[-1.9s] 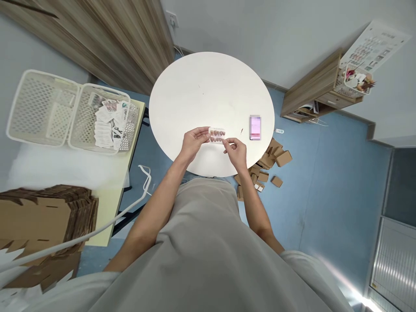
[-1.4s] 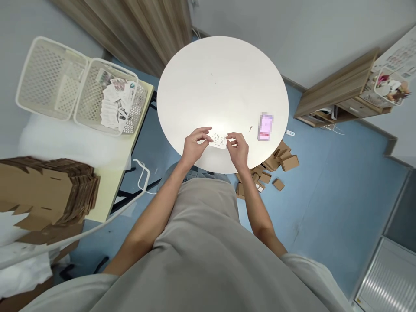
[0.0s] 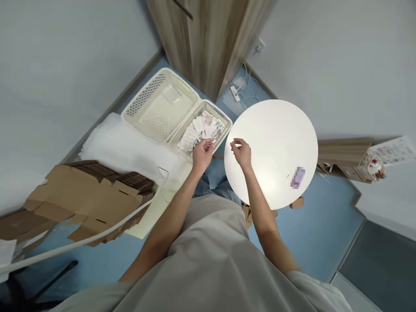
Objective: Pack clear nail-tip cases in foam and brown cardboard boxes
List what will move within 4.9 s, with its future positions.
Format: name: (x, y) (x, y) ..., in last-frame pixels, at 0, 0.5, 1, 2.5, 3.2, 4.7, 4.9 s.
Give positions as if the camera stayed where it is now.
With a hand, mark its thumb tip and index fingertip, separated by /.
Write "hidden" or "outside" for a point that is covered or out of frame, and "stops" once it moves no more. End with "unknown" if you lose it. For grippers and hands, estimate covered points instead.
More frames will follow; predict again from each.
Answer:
card of pink nail tips: (235, 146) hidden hidden (270, 176) (270, 176) (249, 166) (265, 173)
clear plastic hinged case: (171, 94) (171, 94) (169, 101) (286, 201) (289, 196) (237, 172) (252, 176)
left hand: (214, 144)/(214, 141) (175, 143)/(176, 141) (172, 157)/(173, 155) (292, 207)/(287, 193) (286, 206)/(285, 186) (235, 176)/(235, 169) (251, 179)/(250, 172)
right hand: (231, 142)/(232, 140) (163, 101)/(174, 95) (162, 107)/(170, 96) (284, 209)/(281, 196) (298, 194)/(286, 194) (253, 170)/(251, 170) (270, 177)/(268, 176)

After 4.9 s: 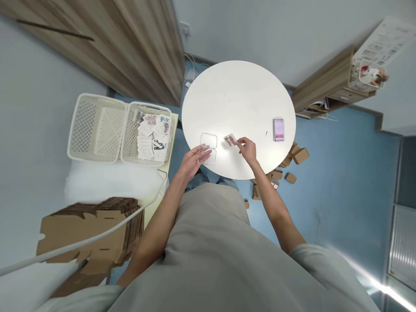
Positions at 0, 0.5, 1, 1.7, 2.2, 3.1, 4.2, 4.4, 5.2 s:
card of pink nail tips: (230, 140) (252, 147) (254, 155) (253, 157) (251, 157) (252, 154) (205, 146) stops
clear plastic hinged case: (208, 148) (242, 147) (253, 149) (253, 151) (253, 154) (251, 153) (205, 146) stops
white foam sheet: (114, 182) (114, 182) (114, 182) (114, 182) (114, 182) (114, 182) (114, 182) (114, 182) (105, 179)
left hand: (207, 152)/(206, 146) (243, 146)/(243, 144) (256, 147)/(255, 144) (255, 149)/(254, 146) (253, 148)/(251, 143) (251, 154)/(242, 145) (204, 153)/(202, 149) (201, 152)/(199, 146) (128, 191)/(124, 189)
right hand: (237, 141)/(236, 142) (261, 145)/(259, 147) (264, 152)/(259, 153) (274, 143)/(271, 143) (275, 143)/(268, 145) (261, 157)/(257, 163) (211, 152)/(209, 155) unknown

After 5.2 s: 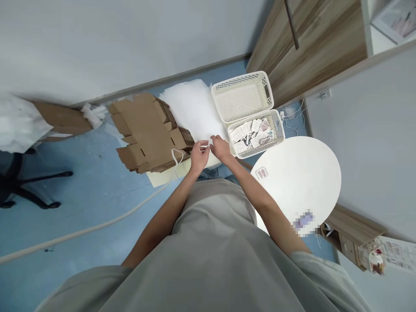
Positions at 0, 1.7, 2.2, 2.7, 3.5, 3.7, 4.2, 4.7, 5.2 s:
card of pink nail tips: (262, 173) (262, 173) (262, 173) (262, 173) (262, 173) (262, 173) (263, 175) (263, 178) (273, 202)
clear plastic hinged case: (262, 173) (262, 173) (262, 173) (262, 173) (262, 173) (262, 173) (262, 173) (263, 178) (274, 202)
white foam sheet: (194, 111) (274, 182) (267, 191) (269, 189) (273, 189) (276, 188) (277, 187) (278, 190) (278, 186)
right hand: (212, 144)/(212, 140) (291, 212)/(284, 209) (275, 222)/(271, 220) unknown

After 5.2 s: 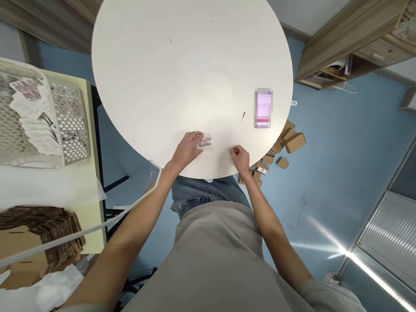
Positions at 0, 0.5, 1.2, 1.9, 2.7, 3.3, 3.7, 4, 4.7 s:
white foam sheet: (209, 113) (203, 115) (197, 115) (199, 106) (197, 110) (190, 106) (192, 104) (191, 102) (194, 122)
left hand: (202, 150)/(207, 136) (201, 141)/(196, 132) (193, 142)/(194, 142) (199, 143)/(206, 141) (201, 155)/(208, 144) (198, 143)/(196, 141) (194, 136)/(191, 138) (195, 133)/(199, 128) (193, 150)/(194, 144)
right hand: (230, 148)/(231, 150) (207, 149)/(206, 151) (210, 144)/(212, 143) (209, 144)/(211, 146) (216, 144)/(212, 140) (209, 139)/(207, 136) (207, 134)/(209, 134) (202, 134)/(197, 128) (204, 149)/(203, 140)

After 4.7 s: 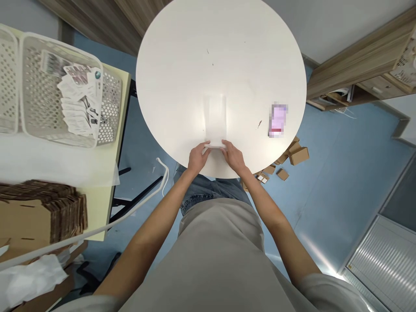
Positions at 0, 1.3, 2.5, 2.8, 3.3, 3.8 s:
white foam sheet: (215, 123) (214, 138) (215, 145) (215, 145) (215, 133) (210, 137)
left hand: (210, 148)/(211, 143) (216, 160)/(218, 148) (215, 157)/(215, 144) (212, 150)/(213, 143) (211, 133)/(207, 129) (202, 134)/(198, 133)
right hand: (221, 148)/(220, 141) (218, 160)/(216, 148) (218, 158)/(217, 144) (219, 152)/(218, 144) (223, 131)/(219, 128) (216, 140)/(219, 140)

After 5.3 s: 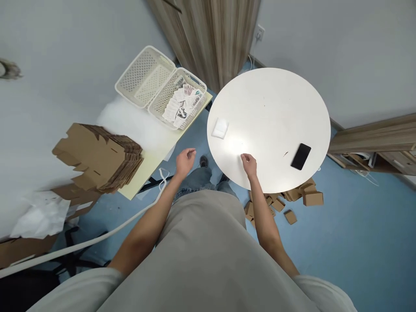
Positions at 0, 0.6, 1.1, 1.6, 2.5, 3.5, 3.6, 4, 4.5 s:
flat brown cardboard box blank: (91, 156) (91, 156) (91, 156) (94, 157) (100, 162) (228, 134) (242, 142) (260, 144) (253, 146)
left hand: (195, 151)/(197, 150) (175, 156)/(176, 152) (133, 154)/(134, 150) (116, 165)/(122, 164) (86, 167)/(96, 159) (220, 154)/(236, 154) (237, 158)/(251, 159) (251, 165)/(263, 163) (245, 164)/(252, 156)
right hand: (242, 154)/(241, 155) (250, 148)/(251, 146) (164, 145)/(166, 142) (116, 153)/(119, 151) (128, 166)/(130, 169) (248, 151)/(251, 152) (262, 157)/(262, 158) (276, 164)/(273, 164) (300, 152)/(301, 149)

